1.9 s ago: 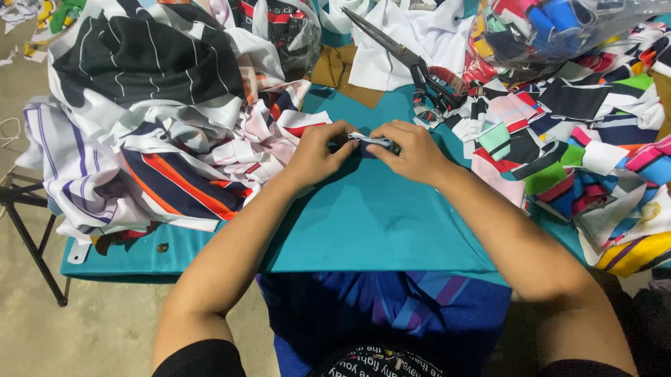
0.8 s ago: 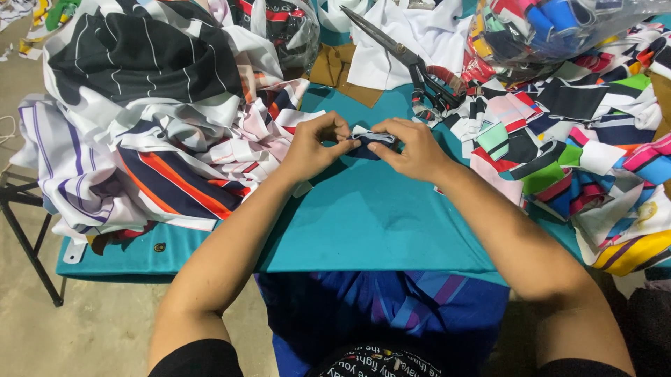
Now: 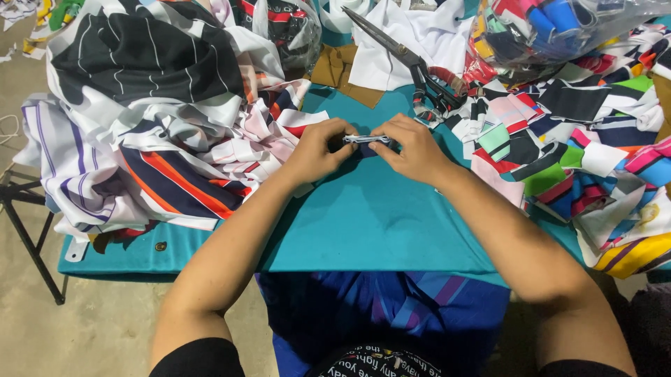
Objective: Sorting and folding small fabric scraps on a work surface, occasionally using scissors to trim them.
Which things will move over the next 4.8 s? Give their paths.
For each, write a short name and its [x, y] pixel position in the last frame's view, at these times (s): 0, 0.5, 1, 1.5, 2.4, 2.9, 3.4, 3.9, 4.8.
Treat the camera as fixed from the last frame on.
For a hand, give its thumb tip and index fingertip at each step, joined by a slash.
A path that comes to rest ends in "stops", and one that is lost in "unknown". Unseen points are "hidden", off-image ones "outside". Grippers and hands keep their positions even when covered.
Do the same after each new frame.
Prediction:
navy and white folded fabric scraps: [366, 143] [373, 166] [370, 164] [366, 153] [367, 147] [366, 146] [361, 148] [364, 148] [368, 146]
left hand: [354, 147]/[359, 139] [368, 159]/[373, 145] [365, 162]/[365, 158] [362, 150]/[364, 141] [361, 143]/[373, 144] [358, 147]/[361, 139] [354, 138]/[358, 131] [357, 150]/[360, 134] [365, 147]/[373, 138]
right hand: [372, 142]/[371, 137] [372, 157]/[368, 157] [370, 149]/[368, 146] [367, 155]/[365, 140] [371, 137]/[363, 136] [372, 145]/[364, 134] [376, 141]/[363, 136] [369, 148]/[363, 138] [369, 148]/[369, 140]

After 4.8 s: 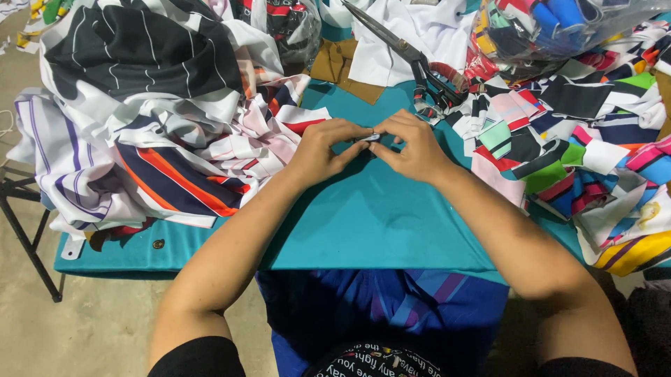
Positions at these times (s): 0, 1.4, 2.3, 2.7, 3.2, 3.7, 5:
navy and white folded fabric scraps: [370, 141] [375, 143] [377, 140] [378, 141] [374, 141] [371, 139] [397, 98]
left hand: [367, 142]/[375, 133] [365, 142]/[361, 138] [368, 146]/[363, 143] [366, 145]/[367, 142] [367, 152]/[371, 119] [363, 137]/[368, 129] [402, 101]/[396, 98]
right hand: [371, 143]/[370, 136] [375, 133]/[373, 131] [368, 134]/[372, 130] [369, 138]/[371, 136] [365, 142]/[366, 138] [372, 142]/[369, 130] [407, 101]/[407, 94]

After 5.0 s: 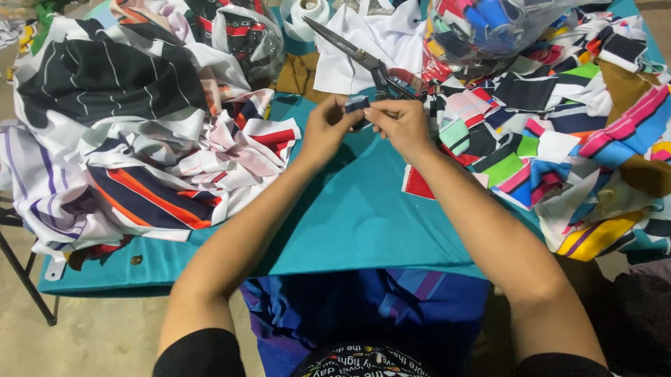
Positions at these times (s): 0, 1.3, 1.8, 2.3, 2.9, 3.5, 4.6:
navy and white folded fabric scraps: [358, 109] [363, 119] [368, 117] [460, 71] hidden hidden hidden
left hand: [361, 112]/[357, 109] [357, 115]/[362, 111] [357, 113]/[363, 115] [369, 127]/[374, 129] [375, 136]/[379, 138] [380, 150]/[393, 141] [380, 153]/[378, 149]
right hand: [368, 111]/[368, 105] [371, 124]/[370, 116] [376, 125]/[376, 118] [470, 87]/[483, 91] [448, 140]/[450, 127] [391, 146]/[379, 117] [400, 164]/[412, 143]

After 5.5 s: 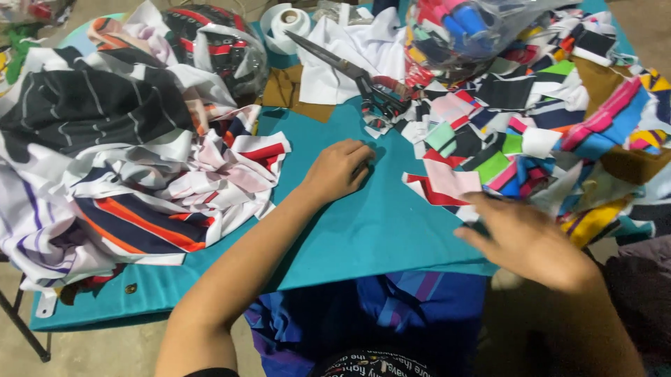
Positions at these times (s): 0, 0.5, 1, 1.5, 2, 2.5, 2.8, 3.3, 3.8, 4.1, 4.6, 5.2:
pale pink and red fabric strips: [448, 182] [448, 182] [441, 177] [422, 159] [425, 173] [364, 163] [328, 155] [334, 160] [336, 164] [334, 160] [332, 162] [327, 147]
left hand: [364, 165]/[370, 160] [430, 180]/[429, 172] [426, 155]/[422, 153] [398, 129]/[397, 123] [414, 158]/[414, 151] [339, 142]/[347, 141] [314, 139]/[317, 139] [317, 144]/[323, 147] [319, 150]/[324, 154] [315, 145]/[321, 147] [321, 147]/[327, 139] [295, 133]/[307, 111]
right hand: [459, 233]/[464, 200] [493, 168]/[486, 144] [470, 110]/[458, 138] [437, 130]/[446, 137] [450, 118]/[448, 115] [454, 125]/[452, 120] [353, 134]/[354, 130] [351, 136]/[334, 114] [381, 153]/[384, 140] [335, 128]/[344, 130] [324, 157]/[323, 133] [334, 152]/[326, 135]

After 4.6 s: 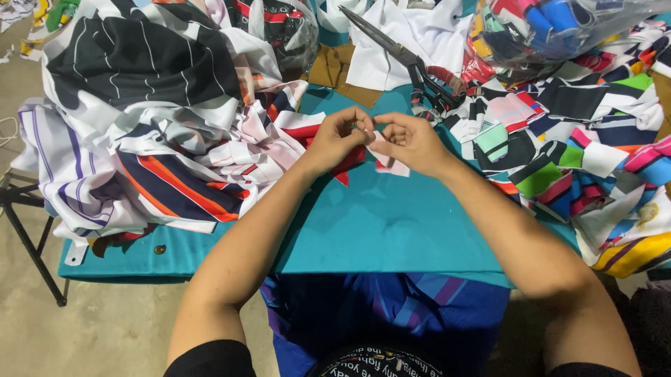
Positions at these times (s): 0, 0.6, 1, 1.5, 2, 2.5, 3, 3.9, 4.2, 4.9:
pale pink and red fabric strips: [377, 152] [376, 137] [392, 127] [369, 113] [366, 128] [387, 138] [388, 134] [397, 136] [387, 140] [390, 139]
left hand: [370, 135]/[378, 128] [346, 118]/[365, 96] [356, 125]/[374, 109] [315, 111]/[326, 86] [325, 110]/[349, 84] [359, 146]/[375, 135] [366, 141]/[377, 135] [369, 147]/[380, 139] stops
right hand: [372, 146]/[373, 121] [385, 143]/[378, 123] [396, 138]/[386, 129] [408, 123]/[410, 126] [393, 135]/[390, 119] [394, 133]/[393, 115] [419, 141]/[410, 105] [419, 153]/[431, 114] [403, 131]/[391, 106] [404, 117]/[412, 125]

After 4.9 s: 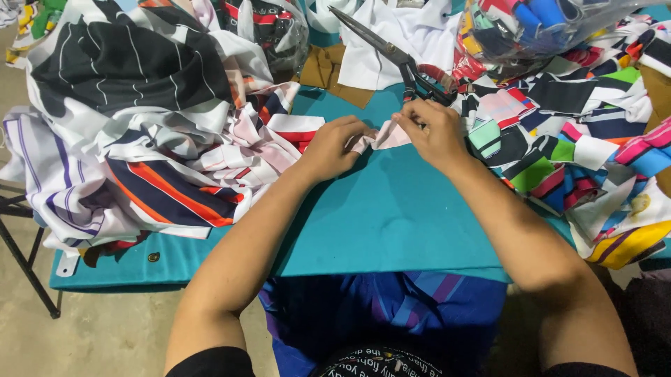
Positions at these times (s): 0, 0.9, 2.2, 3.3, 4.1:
pale pink and red fabric strips: [384, 136] [366, 135] [361, 125] [382, 133] [381, 143]
left hand: [361, 144]/[371, 137] [337, 105]/[348, 99] [312, 99]/[321, 76] [351, 120]/[358, 88] [372, 132]/[371, 129]
right hand: [397, 114]/[405, 122] [385, 140]/[380, 122] [382, 143]/[378, 145] [385, 141]/[380, 131] [382, 139]/[374, 136]

